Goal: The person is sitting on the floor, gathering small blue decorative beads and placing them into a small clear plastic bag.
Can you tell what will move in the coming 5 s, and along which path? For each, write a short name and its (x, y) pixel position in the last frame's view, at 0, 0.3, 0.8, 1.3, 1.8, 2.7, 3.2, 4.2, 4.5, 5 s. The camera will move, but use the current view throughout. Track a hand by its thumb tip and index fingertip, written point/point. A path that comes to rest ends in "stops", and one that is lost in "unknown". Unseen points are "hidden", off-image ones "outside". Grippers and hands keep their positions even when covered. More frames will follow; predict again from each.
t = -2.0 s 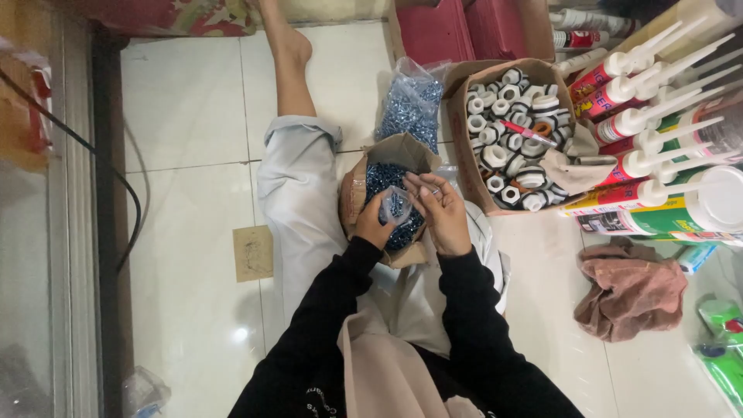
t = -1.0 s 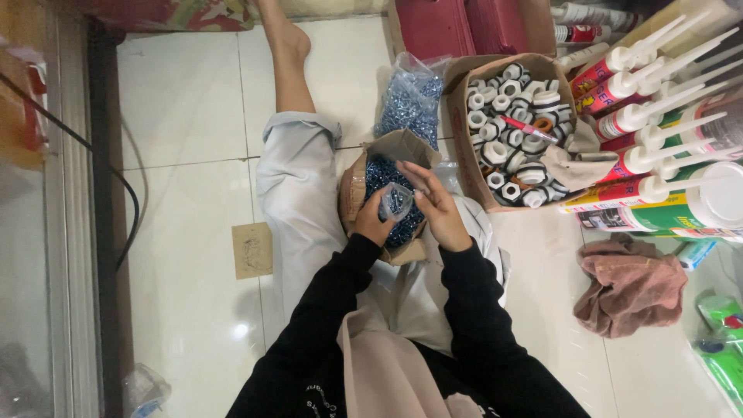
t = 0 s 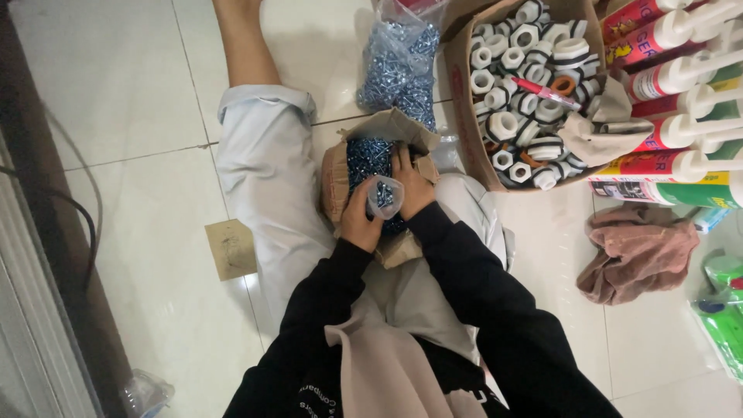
handful of blue metallic beads: hidden hidden hidden (388, 160) (418, 185) (422, 209) (411, 216) (411, 209) (420, 214) (412, 207)
right hand: (399, 175)/(396, 148) (383, 176)/(392, 155) (391, 180)/(389, 164) (387, 156)/(383, 143) (422, 173)/(406, 160) (426, 201)/(416, 186) (399, 208)/(385, 201) (412, 201)/(401, 186) (404, 209)/(398, 197) (414, 202)/(407, 170)

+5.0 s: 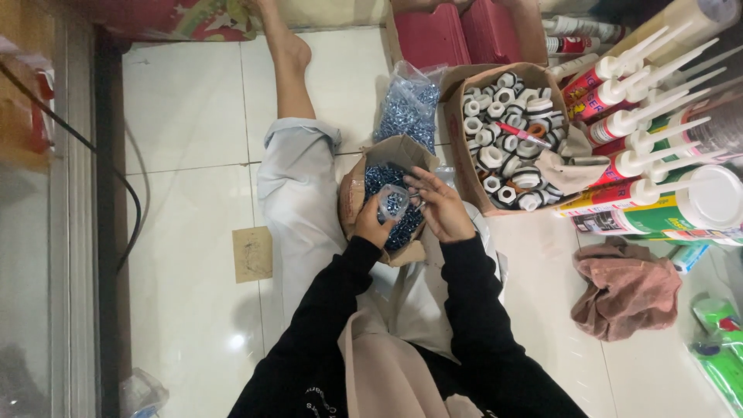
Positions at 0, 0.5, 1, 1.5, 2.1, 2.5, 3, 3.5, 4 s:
right hand: (420, 192)/(415, 167) (406, 184)/(403, 164) (404, 185)/(401, 164) (405, 182)/(397, 164) (401, 185)/(390, 171) (406, 193)/(398, 174) (424, 239)/(431, 223) (429, 224)/(436, 221) (420, 203)/(422, 198)

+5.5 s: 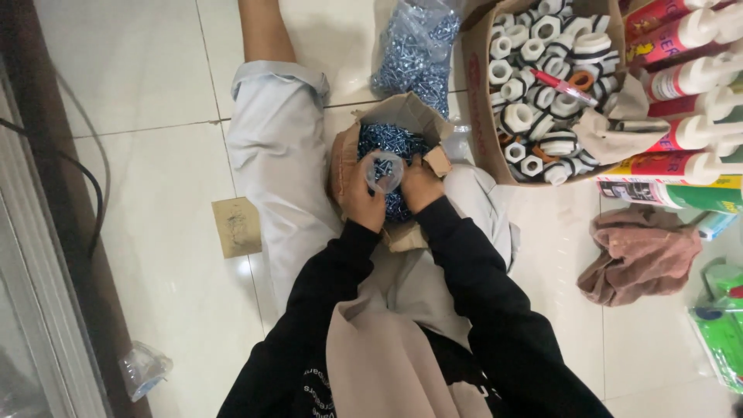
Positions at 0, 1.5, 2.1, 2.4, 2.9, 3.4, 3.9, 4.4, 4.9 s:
small clear plastic bag: (383, 172) (391, 184) stops
handful of blue metallic beads: hidden (428, 181) (427, 205) (425, 198) (433, 182) (426, 193) hidden hidden hidden
left hand: (389, 175)/(375, 152) (398, 193)/(387, 169) (409, 201)/(386, 171) (412, 205)/(387, 169) (403, 204)/(385, 166) stops
right hand: (408, 167)/(407, 168) (413, 184)/(407, 168) (400, 197)/(387, 188) (394, 196)/(391, 165) (422, 182)/(415, 167) (411, 190)/(398, 173) (395, 202)/(382, 169) (417, 194)/(408, 164) (410, 200)/(411, 173)

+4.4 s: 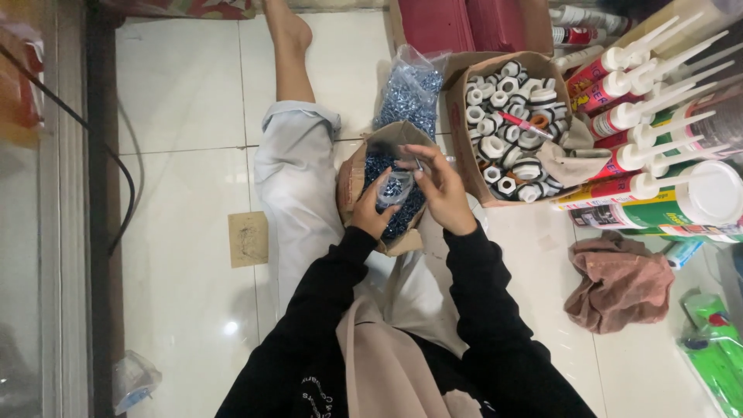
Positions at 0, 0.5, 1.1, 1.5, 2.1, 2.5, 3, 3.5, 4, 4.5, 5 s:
handful of blue metallic beads: hidden hidden hidden hidden hidden (392, 163) (428, 169) (425, 181) (433, 180) (432, 183) (429, 177)
left hand: (402, 208)/(389, 170) (401, 208)/(389, 170) (396, 209)/(391, 183) (394, 203)/(397, 183) (396, 201)/(398, 181) (397, 207)/(396, 186) (398, 201)/(387, 175) stops
right hand: (415, 172)/(409, 145) (410, 178)/(411, 154) (407, 174)/(400, 159) (382, 175)/(373, 157) (383, 182)/(373, 165) (378, 168)/(378, 162) (427, 157)/(419, 157) (401, 175)/(397, 168) (409, 172)/(402, 170) (404, 172)/(398, 169) (416, 181)/(410, 157)

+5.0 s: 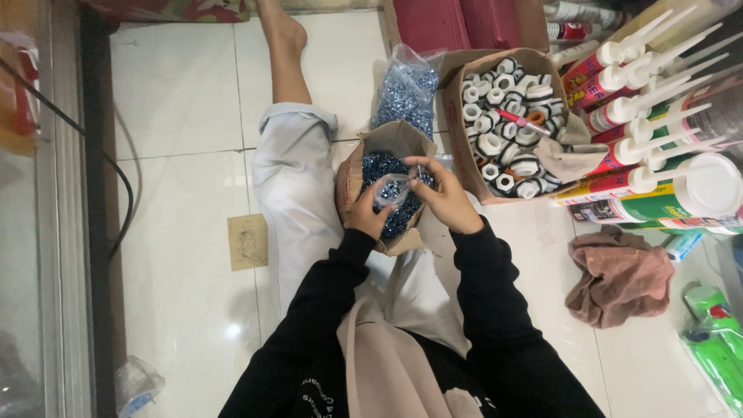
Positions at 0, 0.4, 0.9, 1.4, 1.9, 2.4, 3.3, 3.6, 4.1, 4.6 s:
right hand: (412, 182)/(406, 158) (408, 175)/(396, 161) (412, 166)/(403, 159) (408, 167)/(401, 155) (401, 173)/(394, 157) (399, 167)/(387, 154) (407, 175)/(391, 154) (404, 176)/(391, 157) (400, 182)/(390, 161) (387, 159)/(375, 150)

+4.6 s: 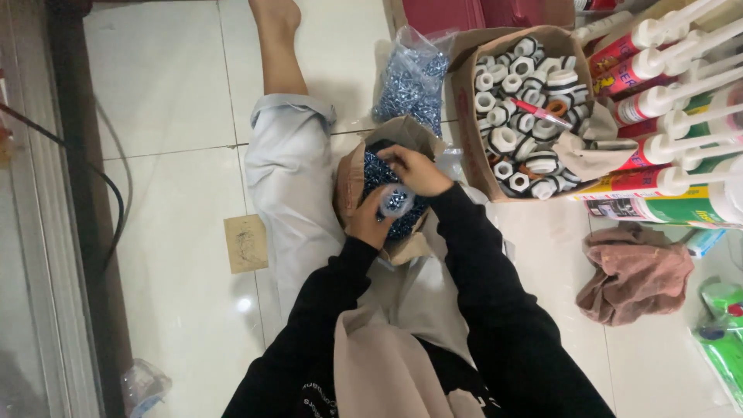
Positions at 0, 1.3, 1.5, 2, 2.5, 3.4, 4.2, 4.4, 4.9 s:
small clear plastic bag: (396, 201) (400, 204) (399, 204) (395, 205) (394, 204) (387, 204) (395, 228) (402, 216) (368, 50)
handful of blue metallic beads: hidden (394, 167) (397, 166) (429, 181) (430, 191) hidden hidden hidden hidden
left hand: (397, 213)/(389, 187) (399, 213)/(395, 191) (399, 213)/(396, 191) (400, 217)/(392, 192) (398, 218)/(390, 191) (388, 206)/(380, 191) (383, 203)/(385, 205) (390, 182)/(398, 187) (352, 21)/(364, 15)
right hand: (391, 162)/(378, 153) (390, 156)/(383, 150) (396, 154)/(385, 146) (418, 179)/(415, 163) (416, 190)/(412, 175) (421, 193)/(404, 167) (414, 207)/(420, 208) (427, 189)/(431, 191) (392, 38)/(400, 38)

